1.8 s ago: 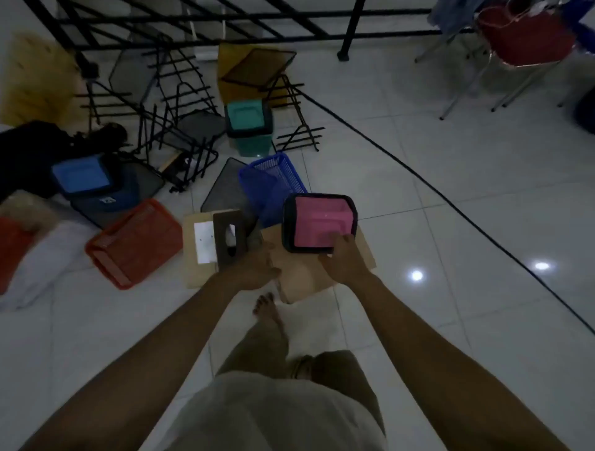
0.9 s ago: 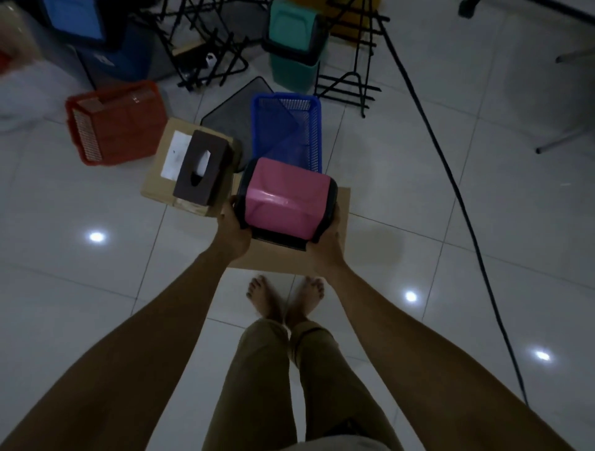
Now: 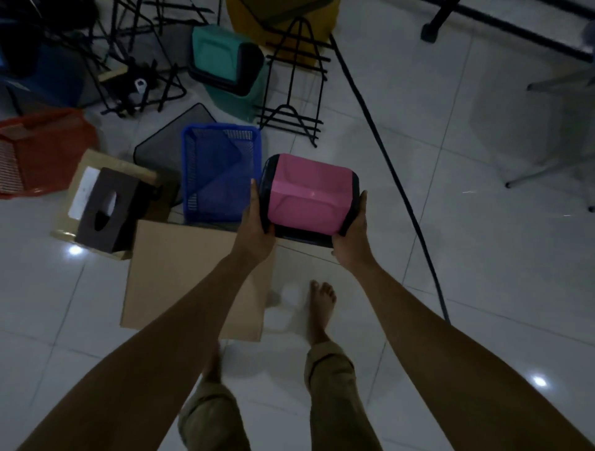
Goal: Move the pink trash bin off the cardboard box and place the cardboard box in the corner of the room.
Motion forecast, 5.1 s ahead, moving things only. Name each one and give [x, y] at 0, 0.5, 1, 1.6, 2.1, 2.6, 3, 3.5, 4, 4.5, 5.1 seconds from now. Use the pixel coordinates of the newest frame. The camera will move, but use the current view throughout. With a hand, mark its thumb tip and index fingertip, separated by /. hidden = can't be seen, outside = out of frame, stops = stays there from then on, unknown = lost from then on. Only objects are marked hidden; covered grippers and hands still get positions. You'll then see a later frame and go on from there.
pink trash bin: [310, 199] [305, 208] [301, 213] [301, 213] [301, 213] [301, 213] [301, 213] [301, 213] hidden hidden hidden
large plain cardboard box: [198, 279] [198, 279] [198, 279] [211, 268] [188, 299] [124, 369] outside outside outside outside outside
left hand: [276, 216]/[248, 178] [282, 220]/[273, 200] [238, 241]/[236, 229] [155, 328]/[127, 285] [138, 368]/[103, 310] outside outside outside outside outside unknown
right hand: [323, 220]/[365, 188] [318, 228]/[335, 203] [304, 255]/[321, 238] [200, 330]/[244, 296] [181, 380]/[222, 329] outside/[182, 408] outside outside outside outside unknown

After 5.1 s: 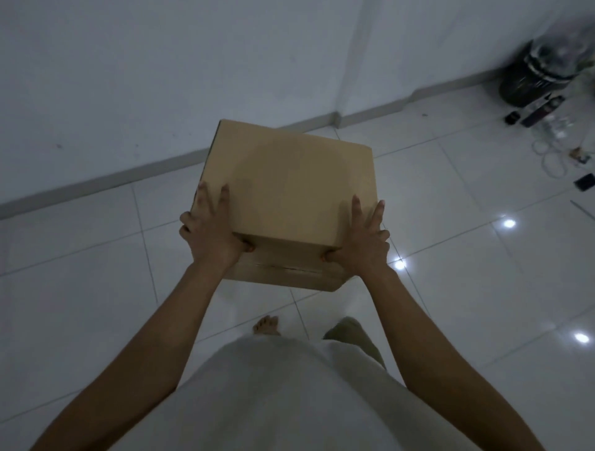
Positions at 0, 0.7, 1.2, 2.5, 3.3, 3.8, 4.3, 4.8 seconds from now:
large plain cardboard box: [288, 200] [372, 119] [413, 71] [394, 128] [396, 112] [397, 112] [400, 112] [406, 110]
left hand: [255, 247]/[223, 183] [362, 162]/[325, 119] [408, 111]/[378, 73] [388, 148]/[377, 132] [382, 131]/[382, 113] [386, 130]/[385, 113] stops
right hand: [323, 258]/[357, 195] [414, 150]/[421, 89] [451, 104]/[457, 52] [413, 142]/[417, 117] [415, 125]/[417, 100] [417, 124]/[419, 99] [421, 124]/[423, 100] [426, 130]/[419, 108]

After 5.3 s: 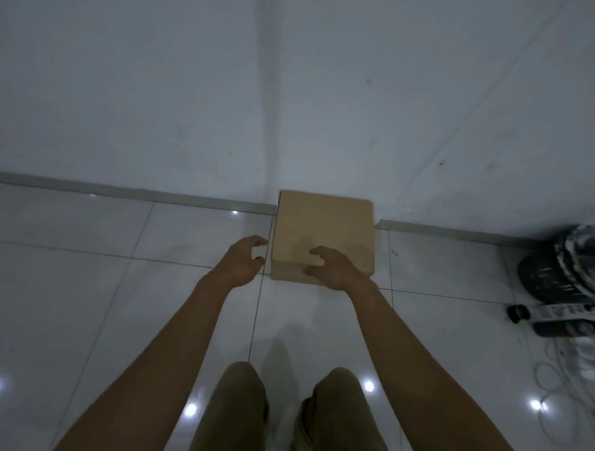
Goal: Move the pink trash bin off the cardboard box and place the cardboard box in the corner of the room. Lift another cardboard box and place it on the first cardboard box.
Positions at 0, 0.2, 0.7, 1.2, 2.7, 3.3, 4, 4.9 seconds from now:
left hand: [261, 258]/[265, 240] [240, 268]/[246, 248] [142, 369]/[150, 331] outside unknown
right hand: [303, 268]/[312, 250] [291, 271]/[302, 251] [197, 349]/[218, 309] outside unknown

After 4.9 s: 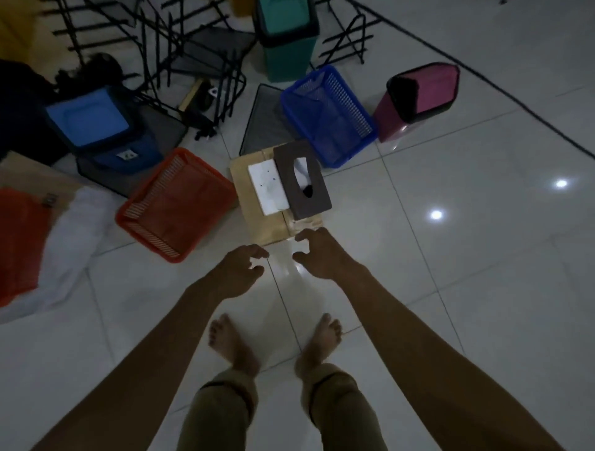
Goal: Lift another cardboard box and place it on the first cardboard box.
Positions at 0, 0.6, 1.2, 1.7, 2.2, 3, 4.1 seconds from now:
dark brown tissue box: [302, 179] [303, 175] [322, 178] [338, 195] [346, 207] [354, 205] [354, 205]
small white packet: [268, 186] [268, 186] [268, 171] [266, 159] [288, 154] [320, 152] [330, 192]
left hand: [261, 267]/[267, 255] [283, 248]/[280, 202] [268, 232]/[284, 200] [284, 222]/[291, 197] [290, 221]/[308, 205] [316, 233]/[321, 228] [277, 227]/[283, 206]
right hand: [294, 254]/[298, 236] [289, 217]/[288, 195] [311, 214]/[301, 195] [321, 221]/[334, 196] [336, 238]/[329, 217] [308, 221]/[322, 196] [294, 226]/[305, 198]

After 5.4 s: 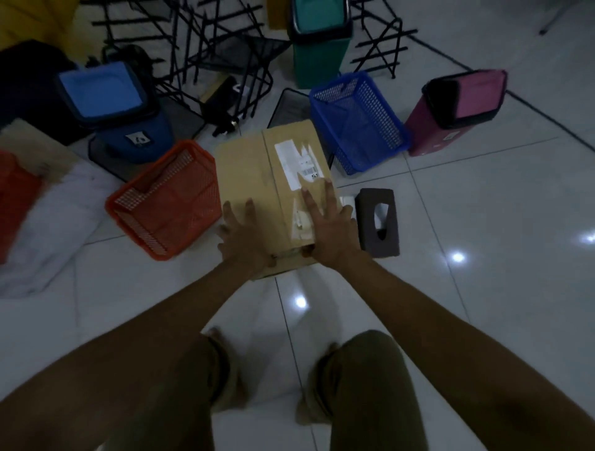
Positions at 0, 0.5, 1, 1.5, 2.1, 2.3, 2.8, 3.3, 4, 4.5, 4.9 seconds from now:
cardboard box with white labels: [274, 195] outside hidden hidden hidden hidden hidden hidden hidden hidden hidden
left hand: [274, 262]/[247, 199] [139, 374]/outside unknown
right hand: [302, 249]/[308, 186] [239, 308]/outside unknown

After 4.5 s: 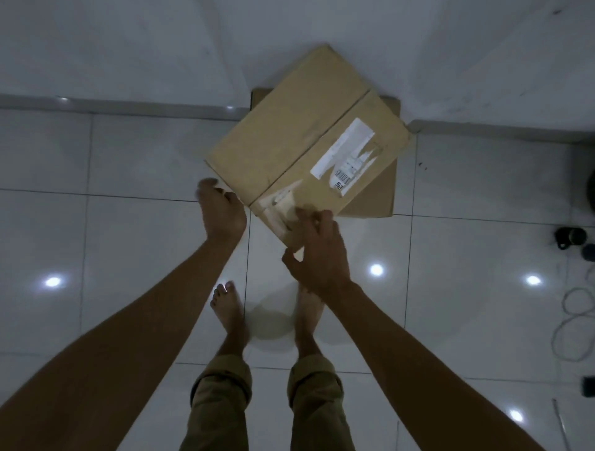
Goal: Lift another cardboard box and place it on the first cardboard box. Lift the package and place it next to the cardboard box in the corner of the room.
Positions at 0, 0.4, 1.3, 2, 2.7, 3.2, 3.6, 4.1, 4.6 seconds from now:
cardboard box with white labels: [310, 149] [323, 155] [351, 123] [358, 123] [358, 123] [358, 123] [358, 123] [358, 123] hidden
left hand: [234, 193]/[221, 180] [262, 184]/[241, 154] [290, 206]/[290, 157] [266, 233]/[269, 209] outside/[112, 427] outside outside outside outside
right hand: [286, 252]/[302, 210] [312, 252]/[310, 213] [355, 178]/[341, 135] [344, 226]/[343, 203] [210, 433]/[210, 367] outside outside outside outside

